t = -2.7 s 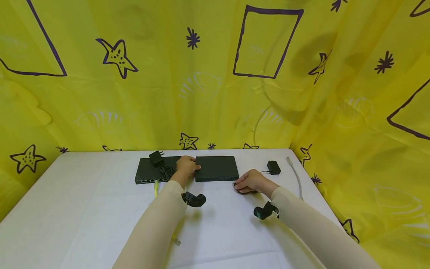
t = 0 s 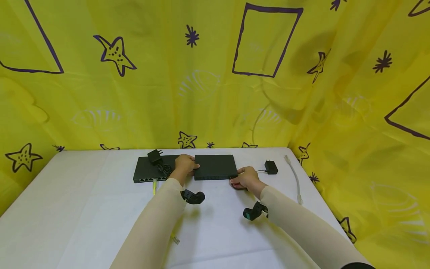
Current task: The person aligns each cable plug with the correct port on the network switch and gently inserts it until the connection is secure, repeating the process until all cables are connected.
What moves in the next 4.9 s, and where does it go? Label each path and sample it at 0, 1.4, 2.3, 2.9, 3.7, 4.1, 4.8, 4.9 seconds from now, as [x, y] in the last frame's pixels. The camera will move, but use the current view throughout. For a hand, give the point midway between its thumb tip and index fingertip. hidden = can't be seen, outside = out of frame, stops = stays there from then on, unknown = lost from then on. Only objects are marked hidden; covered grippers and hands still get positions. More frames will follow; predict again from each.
black power adapter with cord: [271, 167] [271, 167] [253, 182] [271, 167] stops
right hand: [237, 178] [237, 177] [249, 164] [273, 160] [277, 166] stops

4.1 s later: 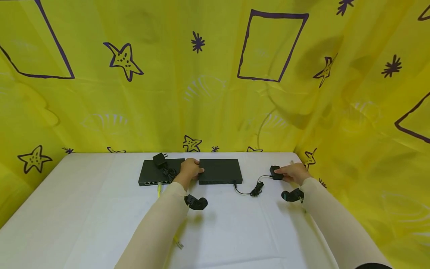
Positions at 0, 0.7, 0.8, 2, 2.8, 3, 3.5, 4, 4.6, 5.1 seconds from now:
black power adapter with cord: [276, 173] [275, 173] [275, 173] [268, 169] [257, 161] [254, 158] [243, 150] [231, 151] [222, 156] [221, 160]
right hand: [282, 172] [283, 173] [282, 173] [272, 168] [262, 160] [259, 157] [250, 149] [237, 150] [228, 155] [228, 159]

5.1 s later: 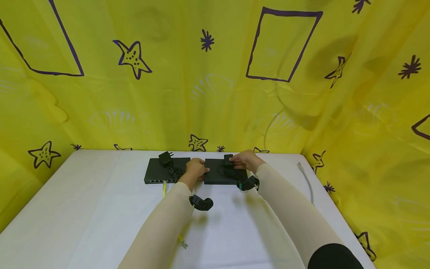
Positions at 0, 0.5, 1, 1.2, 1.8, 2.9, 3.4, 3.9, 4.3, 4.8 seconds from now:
black network switch: [223, 172] [223, 172] [224, 172] [224, 172] [224, 172] [226, 175] [228, 177] [230, 181] [232, 184] [233, 187]
black power adapter with cord: [229, 161] [228, 161] [229, 161] [236, 168] stops
left hand: [209, 167] [209, 167] [209, 167] [209, 167] [209, 167] [210, 169] [212, 171] [213, 175] [215, 181] [216, 183]
right hand: [234, 159] [234, 161] [237, 160] [243, 159] [249, 174] [251, 177] [253, 180] [255, 183] [258, 186] [259, 188]

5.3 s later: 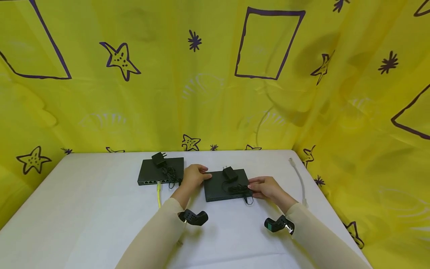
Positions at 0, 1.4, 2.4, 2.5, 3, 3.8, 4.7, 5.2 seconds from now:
left hand: [211, 174] [211, 191] [217, 185] [217, 185] [217, 185] [217, 185] [217, 185] [214, 188]
right hand: [251, 185] [246, 173] [244, 172] [244, 172] [261, 169] [240, 199] stops

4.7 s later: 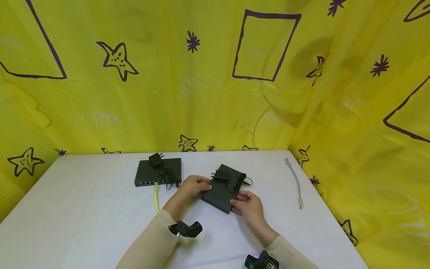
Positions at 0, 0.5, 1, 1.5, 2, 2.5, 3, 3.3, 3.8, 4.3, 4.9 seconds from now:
black network switch: [223, 189] [222, 189] [221, 188] [221, 185] [221, 183] [221, 183] [221, 183] [222, 182] [221, 182] [221, 182] [223, 180]
left hand: [214, 186] [212, 188] [211, 190] [211, 190] [213, 190] [210, 186] [206, 158] [210, 166] stops
right hand: [237, 198] [237, 197] [238, 194] [237, 189] [237, 185] [236, 185] [236, 186] [236, 186] [238, 191] [238, 192] [244, 184]

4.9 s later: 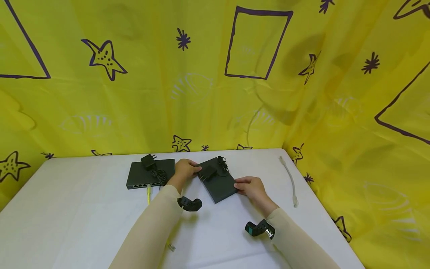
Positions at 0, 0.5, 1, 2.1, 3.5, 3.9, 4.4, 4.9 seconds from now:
black network switch: [218, 180] [218, 177] [219, 177] [218, 176] [216, 173] [216, 171] [216, 168] [216, 168]
right hand: [238, 184] [241, 176] [244, 176] [239, 183] [239, 170] [238, 167] [237, 164] [239, 162]

